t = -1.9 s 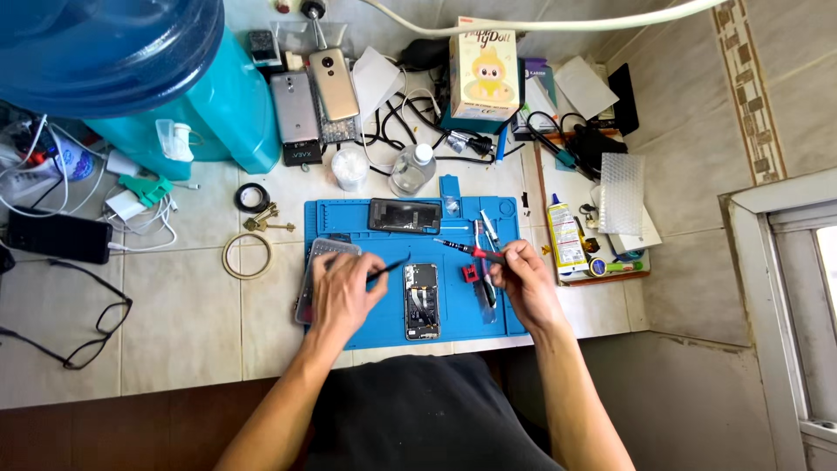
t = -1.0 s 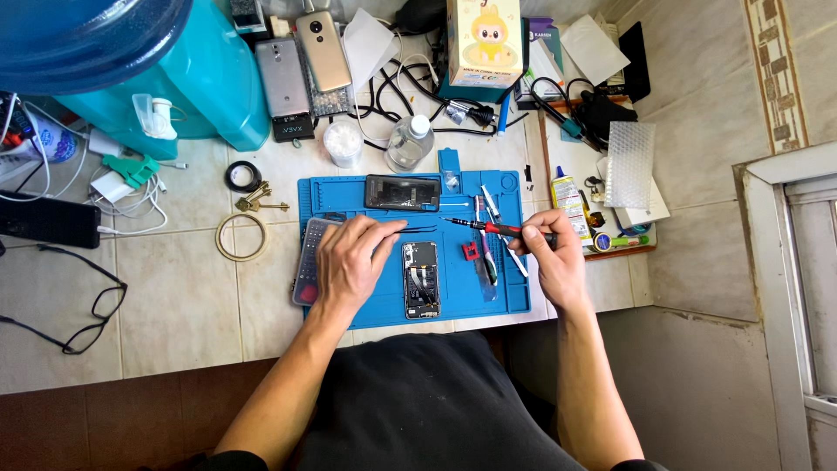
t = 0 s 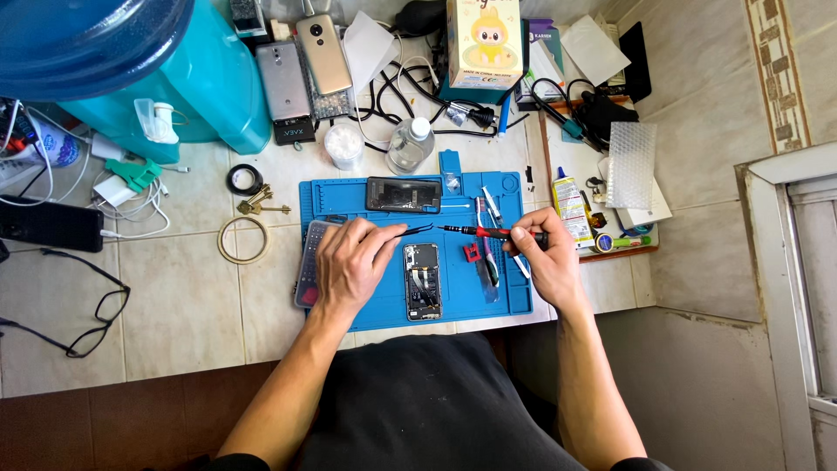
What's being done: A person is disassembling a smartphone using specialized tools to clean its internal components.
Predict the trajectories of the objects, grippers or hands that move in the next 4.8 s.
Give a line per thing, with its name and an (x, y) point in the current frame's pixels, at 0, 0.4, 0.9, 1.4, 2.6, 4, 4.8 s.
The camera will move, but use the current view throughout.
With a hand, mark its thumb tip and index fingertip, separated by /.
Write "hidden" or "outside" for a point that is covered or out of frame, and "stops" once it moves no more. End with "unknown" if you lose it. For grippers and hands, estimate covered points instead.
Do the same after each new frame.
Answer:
black curved tweezers: (411, 230) (410, 232) (394, 229) (388, 239) (417, 232) (416, 235) (413, 238)
left hand: (396, 235)/(403, 228) (395, 236)/(402, 230) (383, 231)/(383, 230) (378, 245)/(378, 242) (409, 236)/(409, 234) (405, 238)/(404, 236) (402, 242)/(403, 241)

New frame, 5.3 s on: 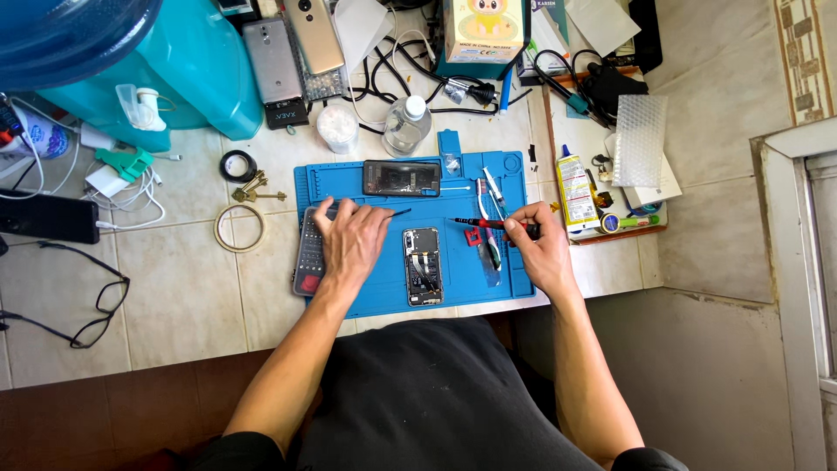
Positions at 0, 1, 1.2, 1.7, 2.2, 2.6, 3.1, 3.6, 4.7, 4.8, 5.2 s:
red and black precision screwdriver: (490, 224) (478, 222) (475, 231) (471, 233) (459, 243) (458, 243) (459, 244) (459, 241) (475, 222) (481, 219) (436, 216)
black curved tweezers: (398, 213) (386, 236) stops
left hand: (388, 219)/(385, 220) (379, 255)/(372, 252) (397, 263)/(391, 247) (403, 252)/(405, 231) (411, 276)/(395, 242) (404, 263)/(399, 246) (401, 260)/(404, 246) (396, 261)/(403, 242) (402, 267)/(400, 239) (403, 270)/(402, 241) (401, 269)/(404, 245)
right hand: (510, 220)/(511, 221) (496, 225)/(500, 219) (495, 226)/(495, 225) (467, 254)/(479, 247) (460, 267)/(460, 250) (459, 263)/(457, 249) (456, 261)/(456, 248) (458, 260)/(459, 246) (477, 233)/(489, 221) (471, 223)/(485, 213) (441, 210)/(450, 204)

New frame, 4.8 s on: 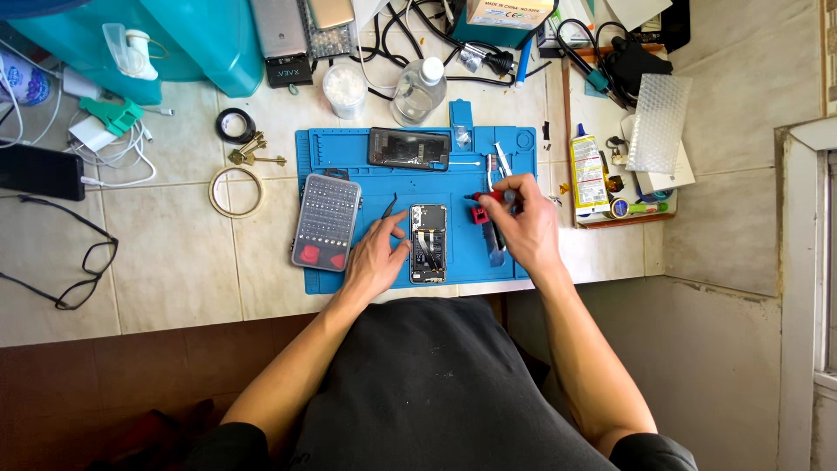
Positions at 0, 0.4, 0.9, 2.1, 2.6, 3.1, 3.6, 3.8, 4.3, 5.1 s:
red and black precision screwdriver: (492, 196) (446, 190) (438, 196) (421, 204) (415, 209) (421, 205) (416, 216) (415, 213) (420, 211) (423, 211)
left hand: (406, 245)/(406, 215) (405, 244)/(408, 219) (404, 242)/(407, 219) (405, 243)/(409, 222) (403, 240)/(409, 220) (403, 240)/(409, 221) (419, 221)/(416, 203) (417, 221)/(420, 211) (401, 222)/(404, 206) (370, 206)/(369, 190)
right hand: (481, 200)/(497, 191) (452, 184)/(461, 179) (440, 187)/(447, 185) (423, 196)/(432, 197) (418, 211)/(418, 204) (414, 192)/(432, 197) (417, 220)/(421, 207) (402, 226)/(421, 203) (400, 206)/(429, 203) (423, 209)/(430, 197)

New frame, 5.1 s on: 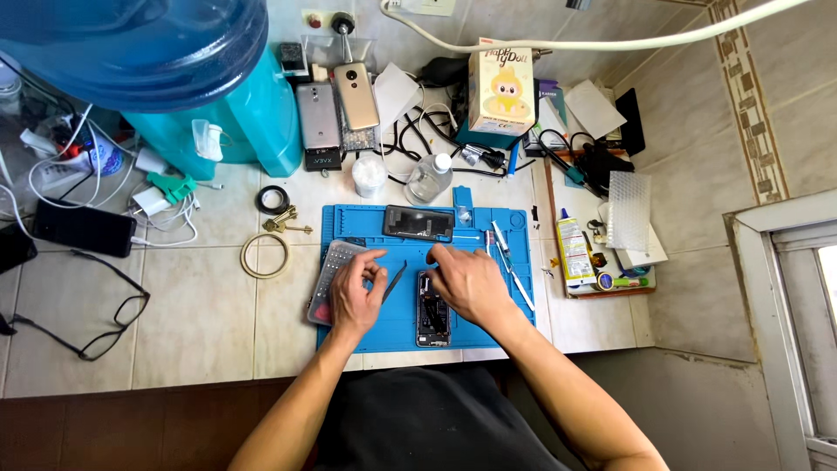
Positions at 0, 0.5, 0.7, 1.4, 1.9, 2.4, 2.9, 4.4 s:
left hand: (383, 269)/(384, 255) (390, 274)/(394, 267) (390, 274)/(396, 268) (391, 274)/(396, 270) (394, 276)/(398, 272) stops

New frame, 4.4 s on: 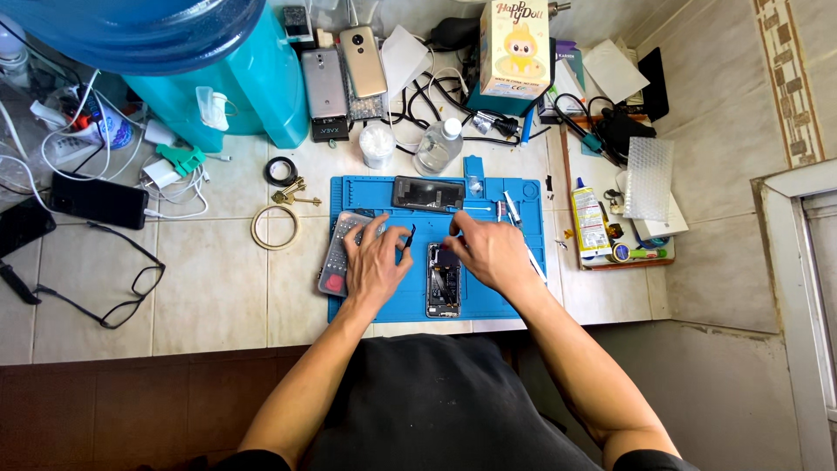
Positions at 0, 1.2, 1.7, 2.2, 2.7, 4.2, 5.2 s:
red and black precision screwdriver: (450, 242) (480, 243) (468, 246) (476, 241) (506, 217) (546, 220) (537, 223)
black curved tweezers: (408, 239) (404, 233) (399, 232) (398, 229) (400, 219) (427, 209) (447, 212)
left hand: (404, 251)/(406, 240) (398, 245)/(405, 225) (394, 241)/(404, 222) (394, 239)/(402, 221) (390, 228)/(405, 211) (433, 213)/(452, 189) (438, 215)/(448, 202)
right hand: (450, 238)/(459, 233) (500, 238)/(500, 236) (474, 243)/(477, 244) (488, 233)/(487, 236) (544, 215)/(536, 219) (604, 218)/(590, 218) (589, 216)/(578, 218)

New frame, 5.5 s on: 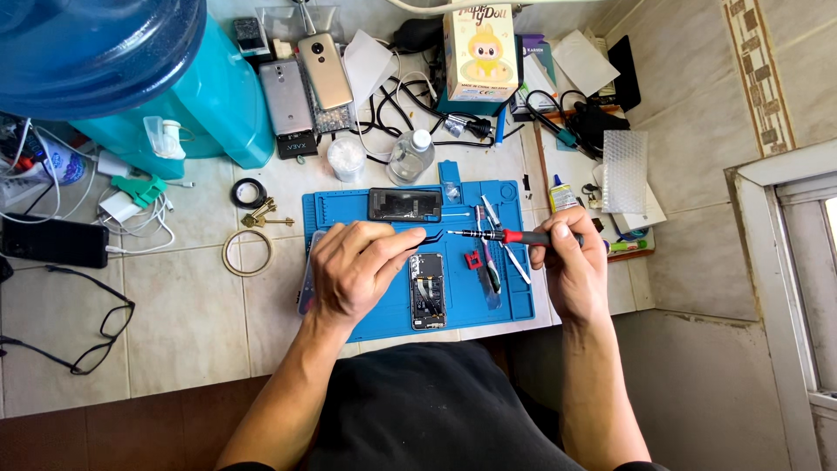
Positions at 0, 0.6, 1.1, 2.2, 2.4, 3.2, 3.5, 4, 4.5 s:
red and black precision screwdriver: (511, 237) (505, 237) (505, 236) (502, 232) (497, 233) (444, 268) (443, 266) (429, 265) (427, 264)
black curved tweezers: (425, 241) (426, 241) (425, 239) (394, 244) (393, 244) (392, 287) stops
left hand: (414, 244)/(425, 232) (415, 244)/(427, 233) (412, 242)/(423, 233) (393, 247)/(392, 242) (390, 251)/(387, 245) (391, 288)/(384, 289) stops
right hand: (560, 224)/(548, 228) (553, 222)/(540, 225) (553, 222)/(540, 225) (546, 221)/(537, 225) (535, 224)/(534, 228) (451, 267)/(459, 265) (447, 264)/(455, 262) (433, 263)/(443, 262) (426, 265)/(431, 258)

